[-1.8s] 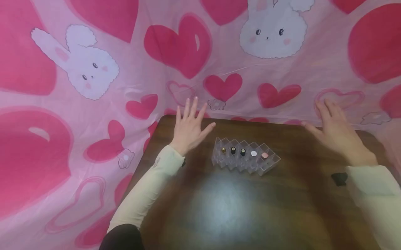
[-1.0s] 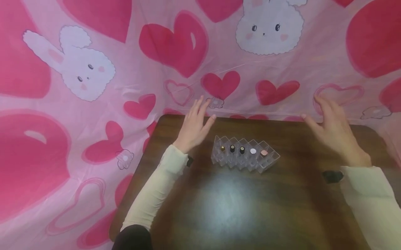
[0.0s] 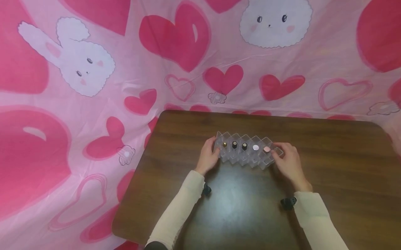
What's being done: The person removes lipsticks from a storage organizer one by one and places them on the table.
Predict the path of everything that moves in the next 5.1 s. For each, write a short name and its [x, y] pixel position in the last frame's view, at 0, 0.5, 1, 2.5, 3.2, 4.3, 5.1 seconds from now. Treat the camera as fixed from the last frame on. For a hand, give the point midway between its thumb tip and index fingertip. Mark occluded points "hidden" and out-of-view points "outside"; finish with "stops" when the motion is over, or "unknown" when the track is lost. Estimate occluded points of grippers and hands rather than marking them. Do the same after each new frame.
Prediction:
left hand: [218, 143] [232, 145] [237, 141] [228, 143] [228, 144] unknown

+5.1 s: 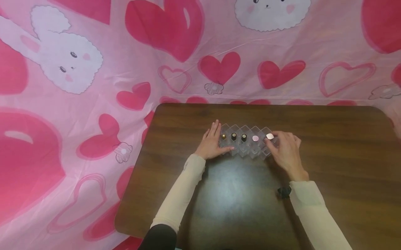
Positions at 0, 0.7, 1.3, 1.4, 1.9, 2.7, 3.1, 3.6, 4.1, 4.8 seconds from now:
rose-gold square lipstick: [269, 138] [273, 136] [275, 135] [275, 135] [275, 135] [276, 136] [280, 136] [297, 135] [304, 139] [296, 145]
right hand: [270, 138] [275, 135] [277, 135] [277, 135] [276, 136] [277, 137] [281, 137] [298, 135] [306, 139] [298, 146]

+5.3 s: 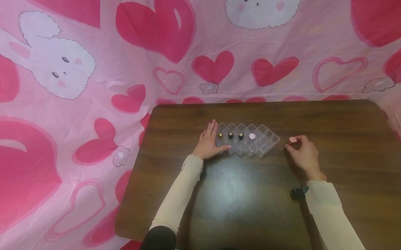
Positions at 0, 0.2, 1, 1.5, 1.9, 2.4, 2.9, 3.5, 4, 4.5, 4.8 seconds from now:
round pink-capped lipstick: [252, 137] [252, 137] [252, 137] [252, 137] [252, 137] [252, 137] [252, 137] [252, 137] [253, 136] [256, 131] [259, 129]
right hand: [294, 142] [293, 142] [295, 139] [295, 128] [277, 128] [255, 138] [253, 138] [254, 139] [254, 136] [257, 132] [260, 130]

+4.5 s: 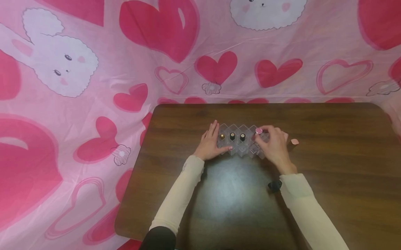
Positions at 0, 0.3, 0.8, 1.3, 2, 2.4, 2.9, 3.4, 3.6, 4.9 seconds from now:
round pink-capped lipstick: [258, 133] [262, 131] [264, 133] [264, 132] [263, 133] [264, 132] [269, 130] [284, 127] [291, 127] [333, 137]
right hand: [259, 133] [263, 132] [265, 133] [264, 136] [263, 137] [264, 136] [270, 134] [284, 131] [291, 129] [330, 138]

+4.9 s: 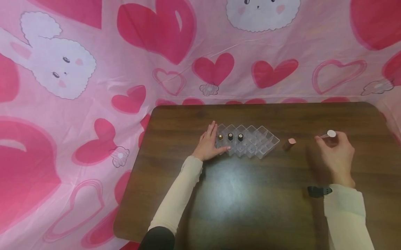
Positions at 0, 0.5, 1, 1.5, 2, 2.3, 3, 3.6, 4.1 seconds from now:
round pink-capped lipstick: [328, 135] [322, 139] [314, 143] [312, 145] [311, 146] [310, 146] [307, 145] stops
right hand: [326, 137] [322, 140] [314, 144] [312, 147] [311, 147] [310, 147] [309, 147] [312, 143] [318, 132]

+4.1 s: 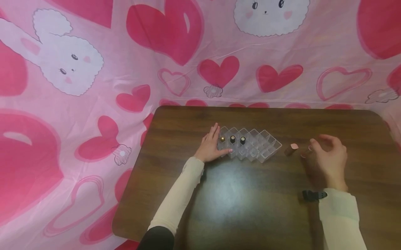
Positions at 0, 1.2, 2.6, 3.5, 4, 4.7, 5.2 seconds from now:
right hand: [321, 138] [264, 140] [244, 141] [244, 141] [244, 140] [246, 136] [249, 135]

